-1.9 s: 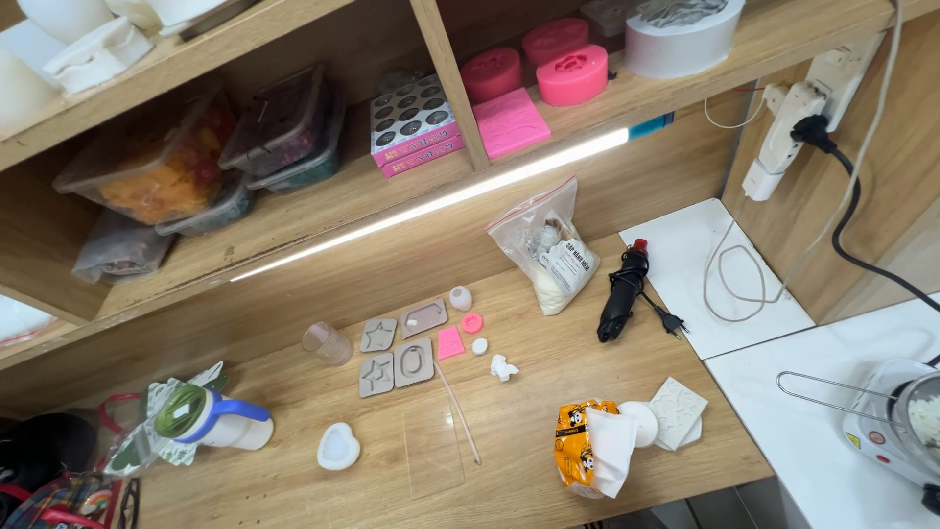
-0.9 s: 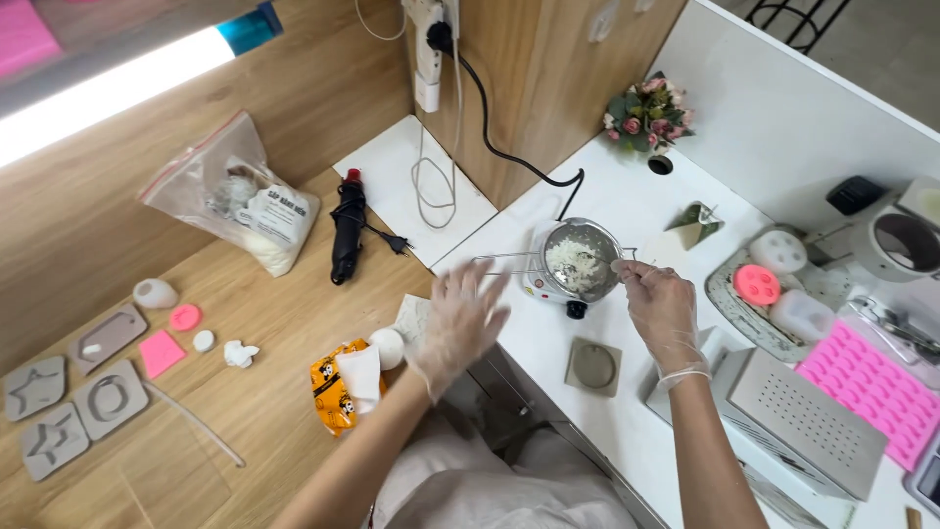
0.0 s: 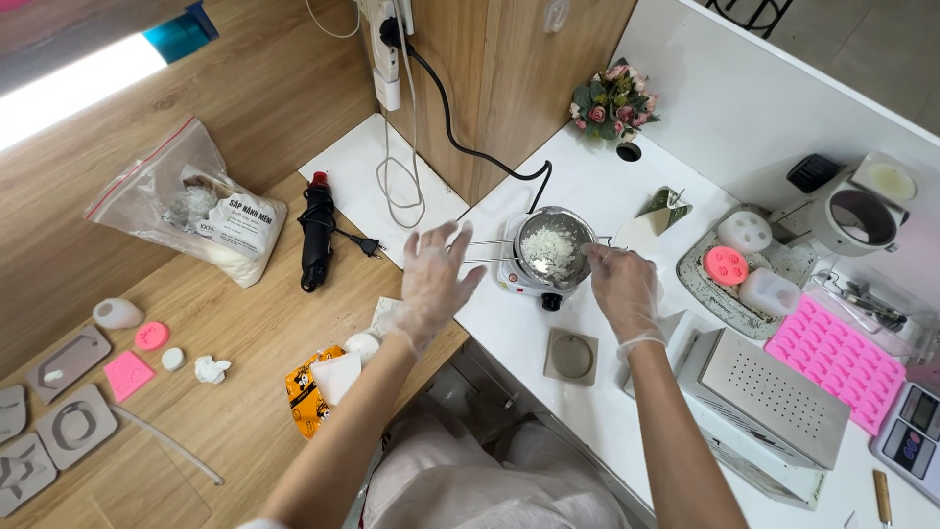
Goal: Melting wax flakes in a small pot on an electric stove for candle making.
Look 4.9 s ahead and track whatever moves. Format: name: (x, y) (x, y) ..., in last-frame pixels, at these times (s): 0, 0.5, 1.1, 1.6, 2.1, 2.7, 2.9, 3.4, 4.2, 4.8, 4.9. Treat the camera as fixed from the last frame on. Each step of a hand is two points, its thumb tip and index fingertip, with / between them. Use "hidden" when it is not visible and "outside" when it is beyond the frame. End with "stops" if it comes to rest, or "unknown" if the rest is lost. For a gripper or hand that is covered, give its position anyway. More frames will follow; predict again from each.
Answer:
small metal stirring spoon: (574, 257) (577, 258) (562, 258) (569, 261) (582, 256) (572, 286) (572, 286) (543, 267) (539, 245) (550, 247) (551, 243)
left hand: (482, 281)/(469, 236) (433, 396)/(455, 361) (430, 395)/(453, 365) (430, 396)/(449, 372) (429, 398)/(449, 372) (484, 378)/(493, 337) (570, 346)/(572, 296) (545, 277)/(550, 274) (539, 234)/(539, 233) (551, 253)/(554, 254) (557, 248)/(561, 244)
right hand: (592, 262)/(585, 261) (594, 266)/(584, 260) (580, 265)/(570, 258) (585, 265)/(575, 259) (600, 263)/(591, 252) (618, 344)/(638, 314) (604, 395)/(601, 381) (602, 423)/(608, 401) stops

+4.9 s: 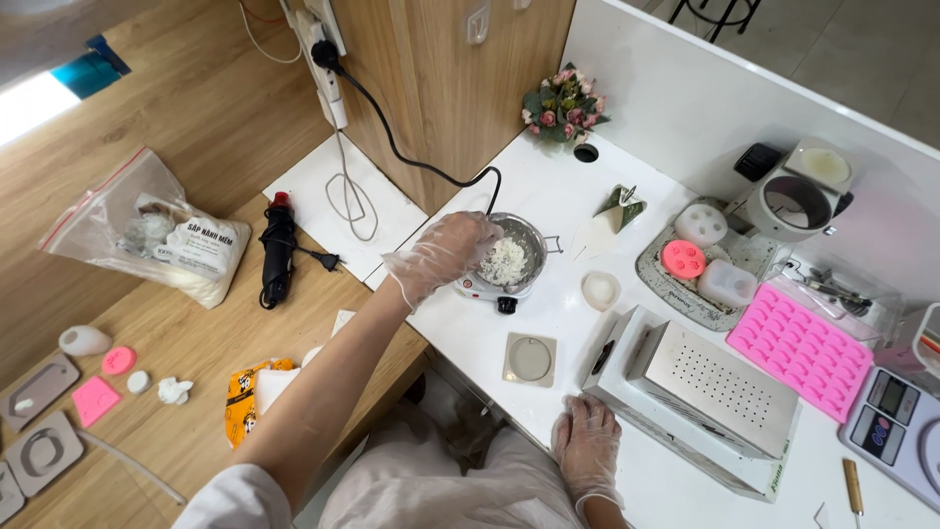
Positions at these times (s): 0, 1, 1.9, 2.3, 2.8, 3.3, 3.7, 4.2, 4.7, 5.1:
small metal stirring spoon: (492, 241) hidden hidden hidden hidden (501, 238) (501, 243) (501, 248) (501, 252) (503, 275)
left hand: (494, 244)/(501, 241) (492, 233)/(501, 239) (500, 254)/(507, 248) (480, 231)/(479, 240) (485, 234)/(488, 240) (488, 226)/(496, 226) (487, 233)/(490, 239) (500, 252)/(508, 250) (486, 268)/(498, 257) (428, 267)/(424, 226)
right hand: (564, 419)/(570, 398) (564, 421)/(570, 399) (565, 420)/(574, 398) (565, 420)/(573, 398) (564, 418)/(571, 397) (564, 419)/(571, 396) (564, 419)/(571, 397) (563, 409)/(568, 388) (507, 265)/(506, 243) (513, 277)/(506, 271)

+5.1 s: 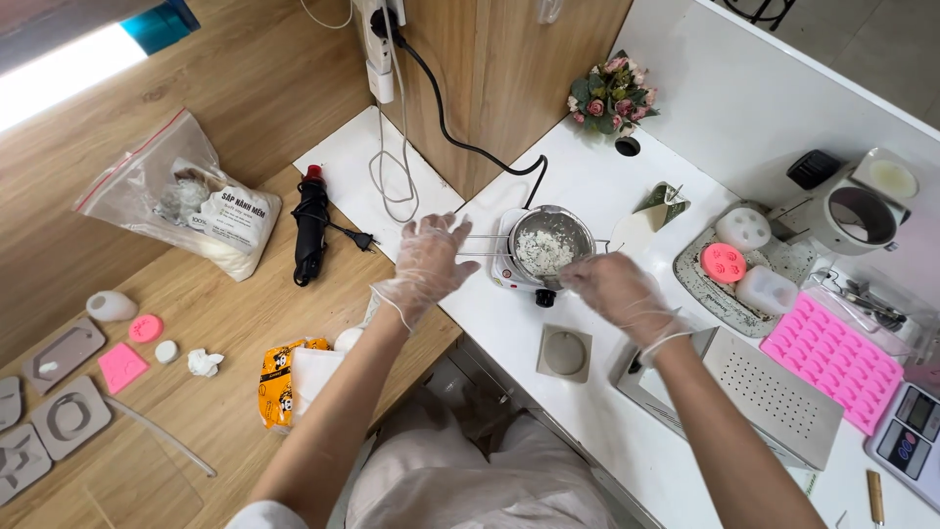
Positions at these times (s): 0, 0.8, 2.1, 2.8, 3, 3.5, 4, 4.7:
small metal stirring spoon: (555, 276) (547, 262) (559, 251) (555, 250) (553, 260) stops
left hand: (476, 263)/(473, 220) (470, 260)/(467, 225) (439, 369)/(452, 329) stops
right hand: (569, 279)/(560, 272) (564, 259)/(559, 255) (582, 253)/(578, 243) (567, 243)/(566, 242) (560, 255)/(560, 256) (568, 246)/(566, 243) (566, 260)/(562, 256) (567, 260)/(563, 258)

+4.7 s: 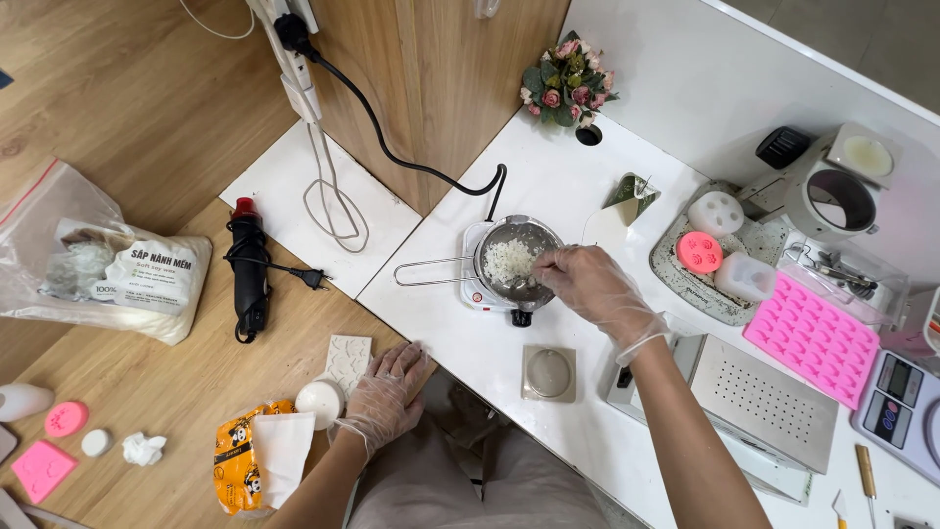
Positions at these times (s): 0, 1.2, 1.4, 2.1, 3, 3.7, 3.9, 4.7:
small metal stirring spoon: (532, 275) (543, 261) (548, 260) (544, 258) (532, 249) (513, 252) (516, 249) (520, 246)
right hand: (541, 278)/(536, 274) (556, 264)/(550, 263) (567, 253)/(562, 256) (563, 244)/(559, 252) (548, 247)/(538, 244) (535, 258)/(522, 258) (536, 251)/(524, 252) (533, 247)/(519, 249)

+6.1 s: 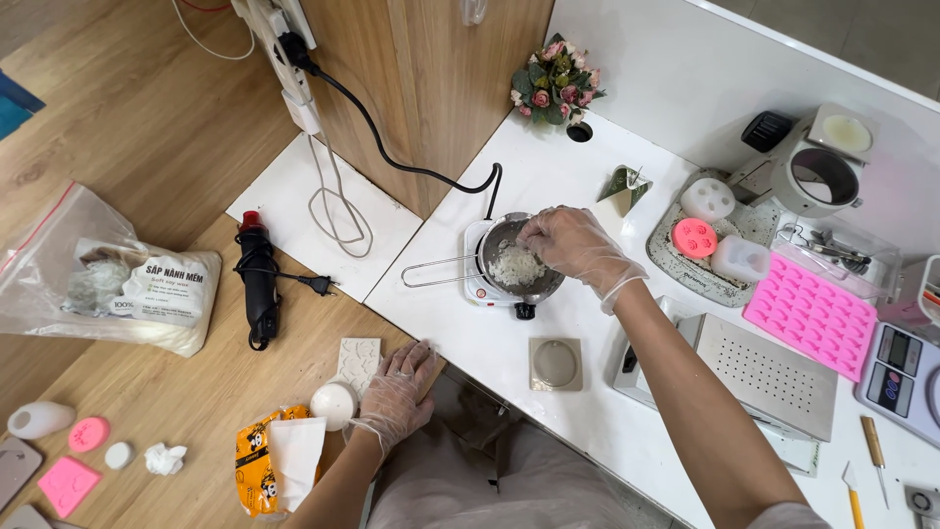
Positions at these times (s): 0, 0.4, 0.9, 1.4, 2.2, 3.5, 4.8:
small metal stirring spoon: (521, 244) (511, 256) (517, 264) (522, 271) (531, 272) (532, 270) (528, 259)
right hand: (539, 245)/(524, 249) (532, 252)/(518, 264) (534, 259)/(520, 279) (541, 267)/(531, 278) (558, 267)/(542, 275) (547, 270)/(535, 266) (536, 252)/(530, 248)

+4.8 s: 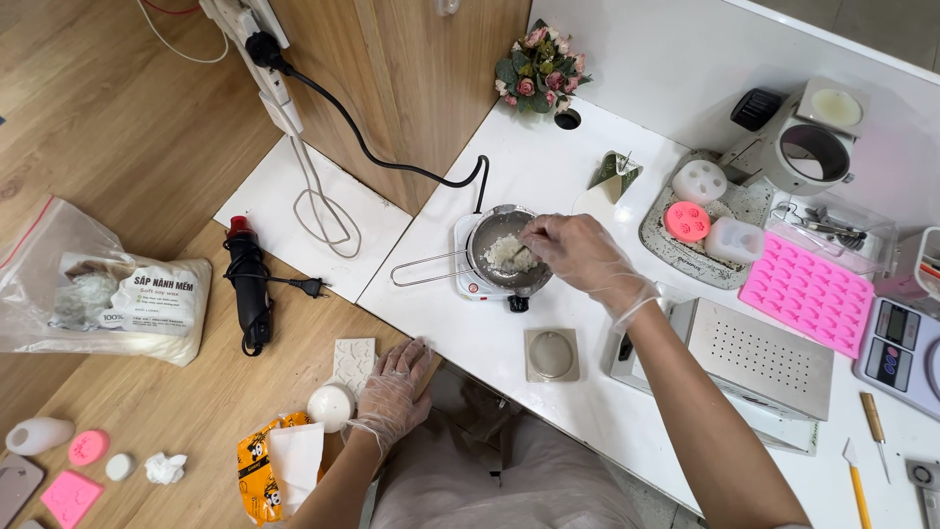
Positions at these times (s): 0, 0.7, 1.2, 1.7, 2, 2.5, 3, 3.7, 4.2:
left hand: (426, 395)/(429, 350) (427, 393)/(430, 348) (427, 393)/(429, 349) (426, 395)/(431, 351) (426, 394)/(431, 350) (426, 394)/(430, 350) (427, 396)/(430, 351) (431, 393)/(436, 349) (435, 443)/(438, 403)
right hand: (525, 245)/(519, 241) (534, 249)/(527, 250) (521, 249)/(516, 252) (542, 244)/(535, 245) (538, 246)/(531, 246) (531, 236)/(527, 236) (541, 229)/(532, 230) (546, 255)/(539, 247) (549, 253)/(534, 250)

